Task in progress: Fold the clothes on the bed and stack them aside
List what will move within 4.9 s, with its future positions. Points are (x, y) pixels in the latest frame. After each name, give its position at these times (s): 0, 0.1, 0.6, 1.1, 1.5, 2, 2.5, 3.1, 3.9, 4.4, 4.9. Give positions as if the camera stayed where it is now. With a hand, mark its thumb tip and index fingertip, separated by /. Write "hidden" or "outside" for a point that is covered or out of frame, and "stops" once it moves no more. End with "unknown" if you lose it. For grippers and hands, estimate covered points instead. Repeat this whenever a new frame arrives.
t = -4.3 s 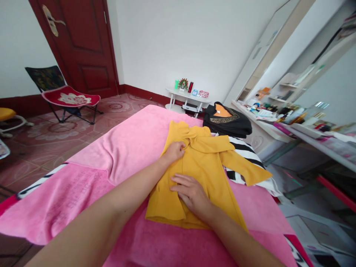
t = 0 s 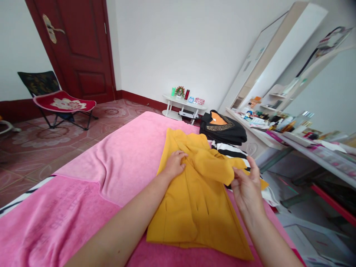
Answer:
yellow long-sleeved top: (197, 185) (197, 186) (196, 186) (197, 187) (193, 183) (195, 181) (194, 183) (194, 186) (190, 188) (189, 186) (189, 185)
left hand: (184, 164)/(189, 156) (185, 166)/(190, 158) (188, 155)/(191, 154) (189, 149)/(197, 147) (167, 168)/(175, 174) (189, 151)/(193, 148) (185, 155)/(181, 145) (181, 172)/(176, 157) (176, 168)/(180, 157) (172, 158)/(169, 146) (181, 113)/(180, 118)
right hand: (235, 165)/(243, 157) (232, 169)/(235, 160) (235, 157)/(232, 153) (239, 151)/(236, 153) (196, 208)/(193, 204) (173, 189)/(173, 172) (175, 188)/(172, 175) (243, 181)/(249, 174) (224, 122)/(221, 114) (230, 205)/(230, 194) (221, 194)/(222, 201)

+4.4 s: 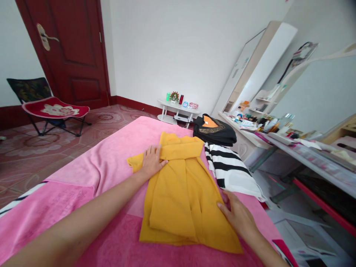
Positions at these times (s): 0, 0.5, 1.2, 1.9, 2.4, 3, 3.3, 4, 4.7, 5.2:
yellow long-sleeved top: (182, 187) (181, 184) (173, 184) (173, 176) (172, 187) (172, 184) (169, 182) (175, 186) stops
left hand: (165, 161)/(162, 149) (173, 118)/(172, 122) (167, 154)/(170, 147) (170, 157)/(170, 150) (170, 159)/(170, 151) (167, 191)/(176, 182) (144, 166)/(149, 165) (181, 166)/(172, 170) (177, 185)/(177, 181) (182, 171)/(180, 169)
right hand: (221, 202)/(221, 192) (211, 191)/(212, 197) (187, 174)/(184, 172) (179, 141)/(180, 138) (178, 154)/(180, 149) (177, 169)/(177, 168) (173, 172)/(173, 163) (190, 164)/(184, 163) (186, 167)/(186, 164) (180, 191)/(179, 178)

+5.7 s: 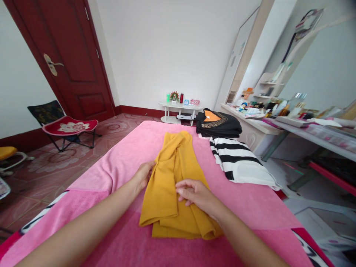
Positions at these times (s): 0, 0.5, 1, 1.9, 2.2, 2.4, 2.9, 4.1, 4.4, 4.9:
yellow long-sleeved top: (180, 181) (177, 180) (183, 182) (185, 180) (187, 177) (187, 175) (188, 169) (184, 182) (182, 180) (182, 183)
right hand: (177, 191)/(176, 189) (191, 166)/(181, 169) (194, 180)/(196, 168) (188, 144)/(190, 149) (194, 147)/(194, 149) (194, 144)/(192, 142) (187, 137)/(189, 137) (181, 159)/(183, 151) (195, 185)/(189, 173) (202, 201)/(192, 189)

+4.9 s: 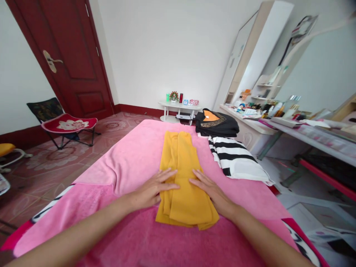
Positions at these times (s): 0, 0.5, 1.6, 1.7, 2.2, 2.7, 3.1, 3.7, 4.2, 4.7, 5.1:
yellow long-sleeved top: (184, 177) (182, 174) (187, 138) (191, 119) (182, 156) stops
left hand: (165, 196)/(179, 186) (171, 165)/(174, 167) (175, 128)/(171, 119) (174, 121)/(172, 109) (165, 157)/(174, 157) (185, 160)/(185, 153) (185, 160)/(184, 153) (186, 147)/(180, 146) (183, 147)/(181, 145) (182, 147)/(182, 145) (183, 146)/(181, 140)

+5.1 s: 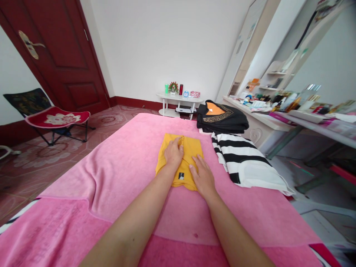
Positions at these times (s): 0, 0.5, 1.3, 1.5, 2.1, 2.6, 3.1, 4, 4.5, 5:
left hand: (181, 146)/(180, 139) (183, 147)/(182, 141) (179, 139)/(180, 136) (181, 139)/(182, 138) (180, 138)/(181, 138) (180, 138)/(181, 138) (180, 140)/(181, 139) (180, 138)/(182, 138) (175, 139)/(180, 138) (174, 140)/(180, 139)

